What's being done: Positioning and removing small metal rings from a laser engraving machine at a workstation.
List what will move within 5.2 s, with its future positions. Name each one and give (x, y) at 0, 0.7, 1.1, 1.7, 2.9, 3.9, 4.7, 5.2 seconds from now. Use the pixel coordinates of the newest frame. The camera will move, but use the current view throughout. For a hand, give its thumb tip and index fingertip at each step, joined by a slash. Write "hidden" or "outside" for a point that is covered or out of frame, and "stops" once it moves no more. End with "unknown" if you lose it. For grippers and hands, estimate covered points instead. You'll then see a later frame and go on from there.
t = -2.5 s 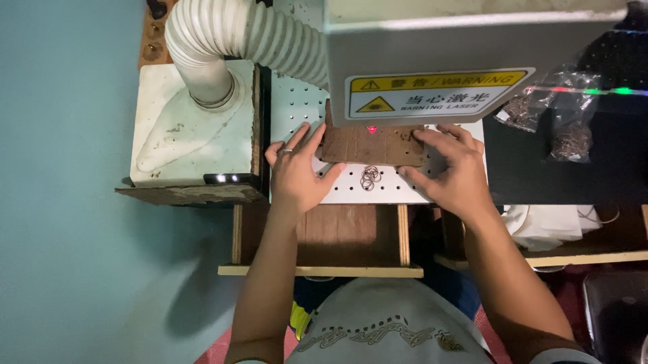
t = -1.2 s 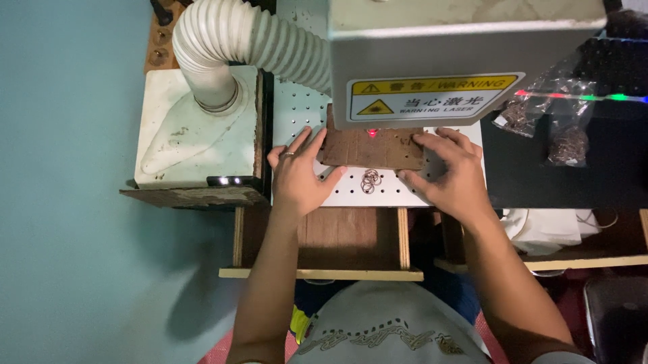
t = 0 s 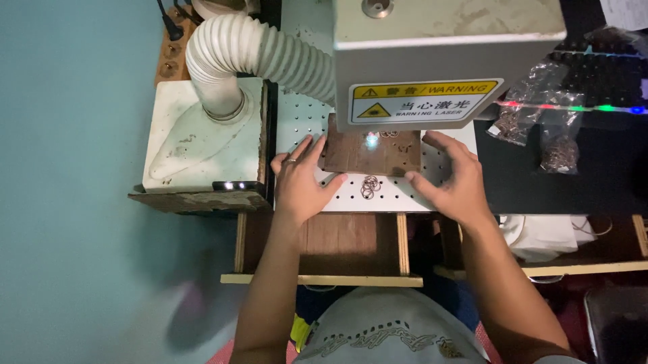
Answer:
small metal ring: (372, 139) (384, 124) hidden hidden hidden hidden hidden hidden
small metal ring: hidden hidden hidden (372, 184) (370, 156) (373, 138) stops
left hand: (344, 176)/(322, 136) (344, 179)/(322, 136) (344, 179)/(321, 136) (343, 181)/(320, 136) (367, 161)/(368, 160) (367, 143)/(367, 138) stops
right hand: (409, 177)/(428, 137) (385, 128)/(384, 114) (388, 125)/(389, 112) (380, 191)/(378, 188) (378, 157)/(375, 157) (383, 138)/(384, 136) (379, 137)/(378, 135) (381, 145)/(378, 140)

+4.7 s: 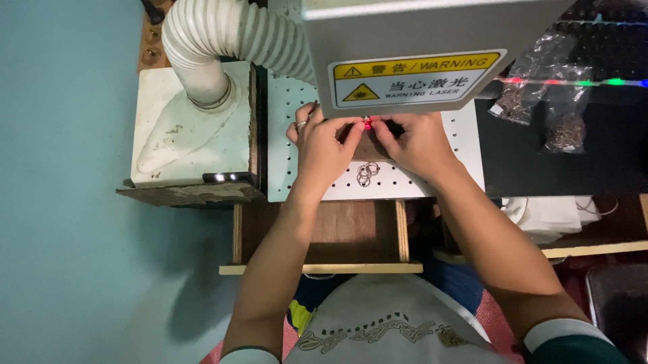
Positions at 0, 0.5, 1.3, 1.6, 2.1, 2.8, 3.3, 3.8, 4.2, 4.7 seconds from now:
left hand: (358, 127)/(360, 123) (359, 126)/(358, 122) (339, 165)/(317, 125) (339, 163)/(317, 125) (338, 165)/(317, 126) (338, 163)/(318, 123) (338, 165)/(317, 124) (338, 167)/(315, 125) (339, 166)/(316, 125) (337, 167)/(323, 123)
right hand: (374, 120)/(374, 118) (377, 127)/(373, 123) (406, 165)/(408, 130) (404, 164)/(407, 129) (404, 165)/(407, 131) (403, 164)/(407, 131) (402, 167)/(407, 130) (402, 170)/(411, 124) (402, 171)/(418, 122) (392, 126)/(396, 108)

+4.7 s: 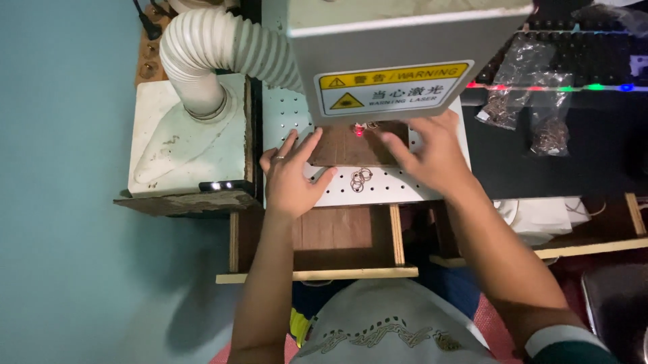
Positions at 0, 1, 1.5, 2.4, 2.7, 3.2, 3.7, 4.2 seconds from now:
small metal ring: hidden hidden (353, 183) (366, 182) (380, 182) (364, 182) (358, 131) (357, 132)
left hand: (330, 175)/(315, 133) (329, 172)/(321, 137) (331, 172)/(322, 138) (331, 173)/(322, 140) (329, 167)/(318, 150) (360, 184)/(361, 184) (350, 143)/(347, 129) (350, 135)/(353, 130)
right hand: (381, 134)/(385, 116) (378, 103)/(381, 98) (361, 188)/(361, 181) (372, 188)/(368, 186) (385, 183)/(382, 181) (368, 183)/(370, 179) (368, 129)/(366, 127) (365, 130)/(364, 127)

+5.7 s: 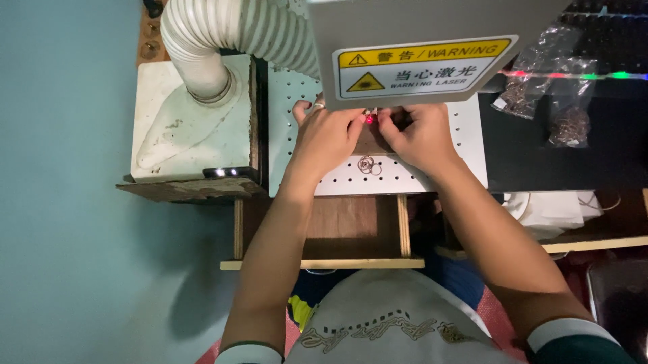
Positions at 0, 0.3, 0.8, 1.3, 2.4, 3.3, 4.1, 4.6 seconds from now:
left hand: (359, 120)/(365, 114) (357, 120)/(366, 115) (358, 119)/(367, 114) (358, 123)/(366, 113) (364, 119)/(367, 114) (360, 126)/(347, 108) (340, 160)/(318, 115) (337, 161)/(318, 118)
right hand: (385, 113)/(388, 124) (388, 115)/(387, 124) (388, 108)/(388, 117) (382, 115)/(377, 114) (381, 119)/(378, 114) (389, 119)/(395, 110) (399, 160)/(408, 119) (398, 160)/(407, 122)

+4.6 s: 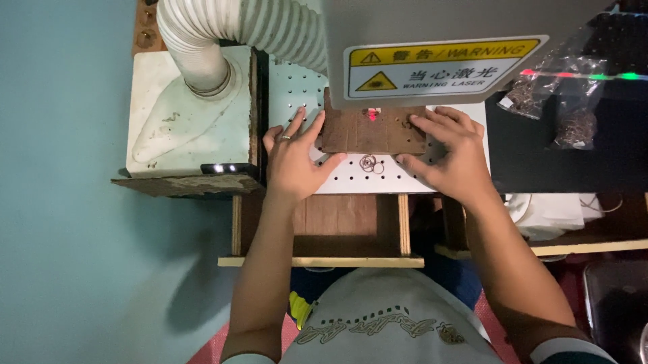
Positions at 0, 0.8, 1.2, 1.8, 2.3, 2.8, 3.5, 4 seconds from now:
small metal ring: (379, 168) (379, 168) (379, 168) (379, 168) (379, 168) (379, 167) (373, 138) (373, 113)
left hand: (339, 159)/(320, 113) (341, 158)/(321, 112) (342, 158)/(319, 113) (343, 156)/(317, 109) (341, 161)/(318, 110) (377, 174)/(377, 170) (372, 142)/(375, 137) (369, 121)/(364, 109)
right hand: (402, 159)/(413, 120) (402, 159)/(413, 119) (403, 160)/(413, 117) (412, 147)/(428, 108) (382, 113)/(383, 112) (403, 88)/(406, 95) (374, 138)/(376, 135) (385, 115)/(386, 112)

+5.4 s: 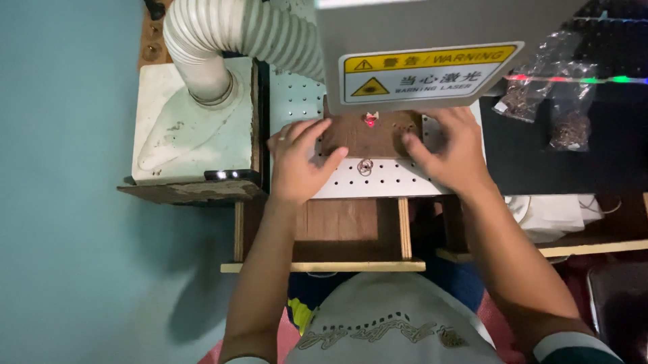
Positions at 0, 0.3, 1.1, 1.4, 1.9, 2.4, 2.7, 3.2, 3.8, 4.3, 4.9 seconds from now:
left hand: (346, 149)/(331, 119) (339, 165)/(319, 120) stops
right hand: (407, 138)/(414, 114) (403, 170)/(412, 122) (401, 167)/(411, 123) (401, 166)/(411, 121) (403, 165)/(411, 121) (404, 166)/(411, 122) (403, 166)/(411, 123) (403, 167)/(413, 123) (403, 167)/(414, 121) (401, 168)/(415, 119) (412, 149)/(430, 113)

